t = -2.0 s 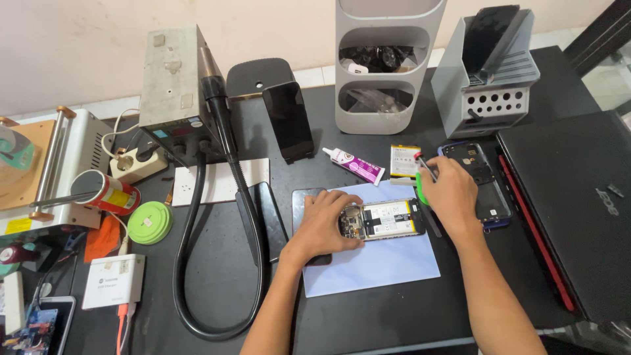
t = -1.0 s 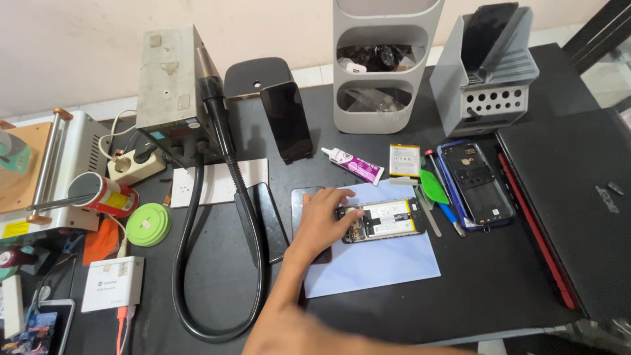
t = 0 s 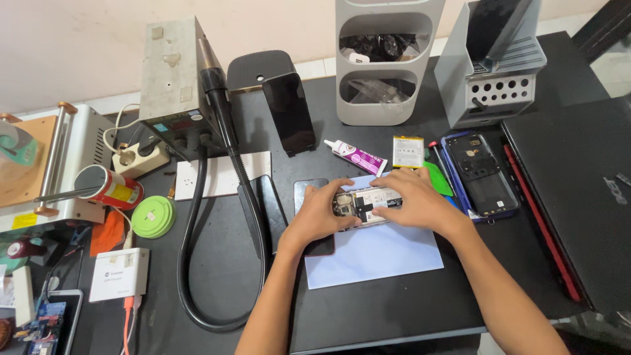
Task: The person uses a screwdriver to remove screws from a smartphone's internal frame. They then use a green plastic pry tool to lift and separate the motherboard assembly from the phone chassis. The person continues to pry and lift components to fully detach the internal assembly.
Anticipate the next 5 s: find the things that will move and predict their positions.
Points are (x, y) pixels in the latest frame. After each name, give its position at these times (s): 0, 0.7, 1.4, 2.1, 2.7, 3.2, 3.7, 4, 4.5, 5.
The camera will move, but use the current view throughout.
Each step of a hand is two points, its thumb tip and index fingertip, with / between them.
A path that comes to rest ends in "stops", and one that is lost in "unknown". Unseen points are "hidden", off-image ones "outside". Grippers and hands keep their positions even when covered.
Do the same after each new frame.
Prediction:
opened smartphone chassis: (375, 206) (374, 203) (374, 205) (372, 207) (381, 191) (362, 205) (358, 204) (352, 203) (357, 206) (359, 207)
white and yellow phone battery: (381, 202) (380, 202) (379, 204) (378, 205) (392, 193) (371, 213) (360, 212) (352, 212) (354, 215) (356, 216)
left hand: (357, 227)/(351, 184) (352, 205)/(356, 184) (356, 200)/(359, 192) (350, 200)/(353, 186) (353, 196)/(338, 163) (358, 202)/(338, 161) (342, 184)/(348, 163) (333, 180)/(364, 176) (341, 187)/(366, 186) (349, 188)/(372, 181)
right hand: (377, 215)/(374, 185) (378, 206)/(381, 184) (379, 207)/(381, 185) (375, 232)/(376, 188) (377, 204)/(388, 178) (374, 212)/(365, 196) (374, 225)/(370, 196) (376, 213)/(377, 190) (375, 208)/(377, 197) (377, 207)/(379, 201)

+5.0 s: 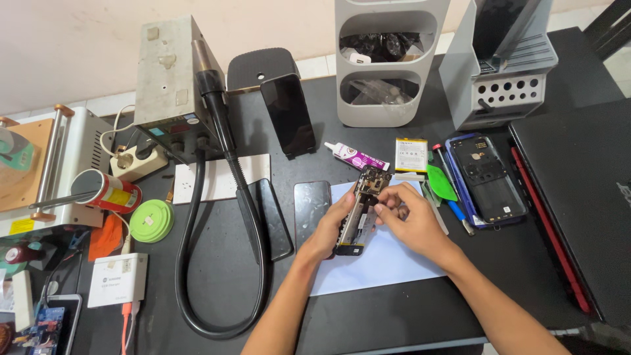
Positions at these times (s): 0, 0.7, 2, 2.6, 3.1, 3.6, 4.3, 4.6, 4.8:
opened smartphone chassis: (361, 210) (359, 209) (341, 197) (345, 200) (338, 197) (346, 181) (342, 190) (350, 192) (357, 196)
white and yellow phone battery: (358, 219) (364, 219) (407, 166) (403, 166) stops
left hand: (351, 191)/(374, 183) (345, 190)/(367, 179) (317, 178)/(355, 168) (330, 180)/(348, 165) (316, 180)/(350, 172) (330, 169)/(346, 153) (334, 183)/(327, 154) (341, 182)/(348, 160) (349, 188)/(358, 164)
right hand: (379, 209)/(381, 203) (383, 217)/(390, 205) (404, 188)/(418, 162) (399, 190)/(409, 166) (396, 192)/(403, 179) (384, 185)/(384, 178) (365, 215)/(367, 207) (365, 210)/(358, 202) (364, 205)/(361, 195)

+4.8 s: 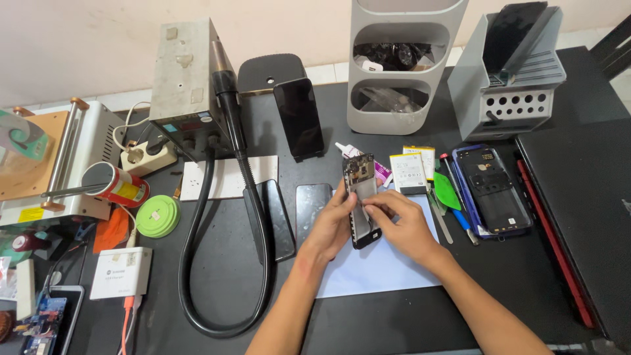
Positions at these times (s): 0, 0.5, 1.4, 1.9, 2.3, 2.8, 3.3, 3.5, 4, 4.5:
left hand: (354, 193)/(363, 170) (357, 194)/(367, 173) (355, 199)/(369, 176) (340, 185)/(370, 176) (346, 188)/(373, 177) (342, 184)/(376, 175) (336, 182)/(374, 176) (334, 182)/(372, 175) (341, 185)/(370, 177) (330, 182)/(368, 172)

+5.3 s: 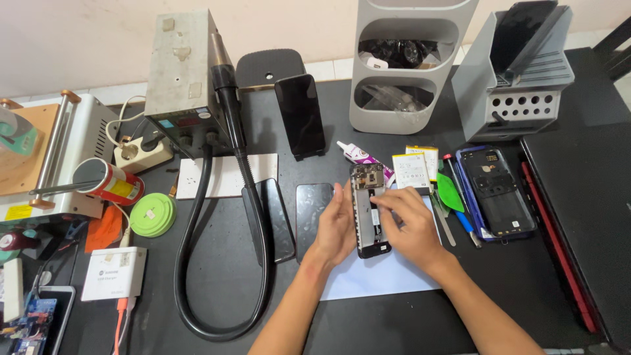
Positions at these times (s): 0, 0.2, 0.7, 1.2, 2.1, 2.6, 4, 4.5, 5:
left hand: (336, 183)/(373, 172) (332, 182)/(368, 172) (336, 183)/(370, 175) (334, 183)/(372, 172) (333, 185)/(371, 173) (342, 186)/(375, 175) (349, 191)/(375, 173) (339, 184)/(371, 168) (339, 185)/(372, 173)
right hand: (382, 208)/(377, 200) (387, 211)/(381, 210) (367, 218)/(372, 209) (371, 215)/(371, 208) (372, 217)/(373, 208) (372, 212)/(375, 204) (375, 209)/(380, 203) (376, 214)/(376, 203) (372, 219)/(373, 212)

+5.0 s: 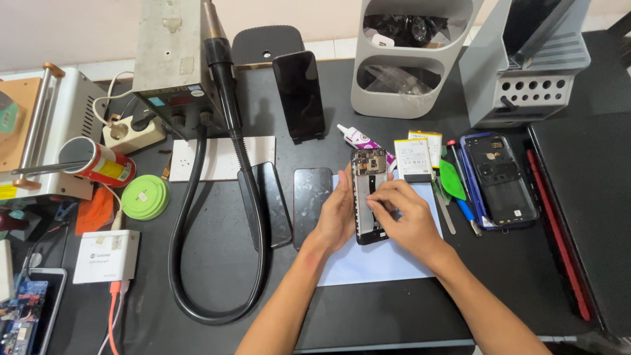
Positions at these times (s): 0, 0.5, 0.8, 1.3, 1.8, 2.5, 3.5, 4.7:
left hand: (339, 170)/(373, 159) (339, 168)/(375, 155) (340, 170)/(371, 158) (338, 170)/(373, 160) (348, 176)/(373, 159) (358, 183)/(370, 157) (343, 175)/(369, 157) (353, 180)/(368, 156)

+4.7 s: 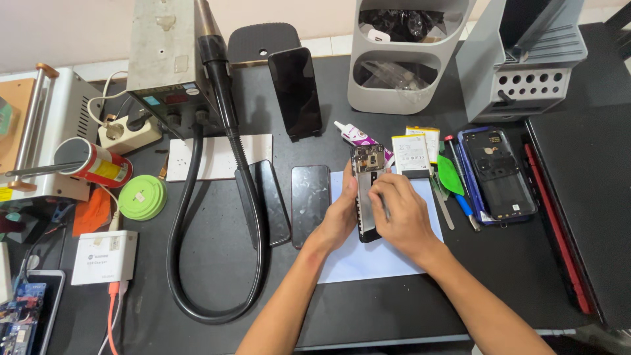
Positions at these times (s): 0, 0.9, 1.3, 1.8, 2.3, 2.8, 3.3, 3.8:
opened smartphone chassis: (369, 193) (361, 188) (359, 185) (358, 184) (325, 183) (321, 195) (336, 200) (341, 190)
red-capped precision screwdriver: (456, 161) (456, 161) (456, 161) (456, 161) (456, 161) (456, 161) (456, 161) (454, 142)
left hand: (351, 177)/(366, 152) (325, 162)/(376, 158) (332, 165)/(369, 157) (332, 163)/(364, 152) (326, 175)/(296, 133) (314, 177)/(298, 139) (320, 172)/(322, 145) (329, 178)/(320, 140)
right hand: (373, 197)/(376, 191) (431, 162)/(428, 176) (386, 188)/(388, 186) (376, 200)/(382, 190) (444, 178)/(451, 174) (451, 209)/(459, 207) (459, 153)/(462, 146) (446, 136)/(453, 128)

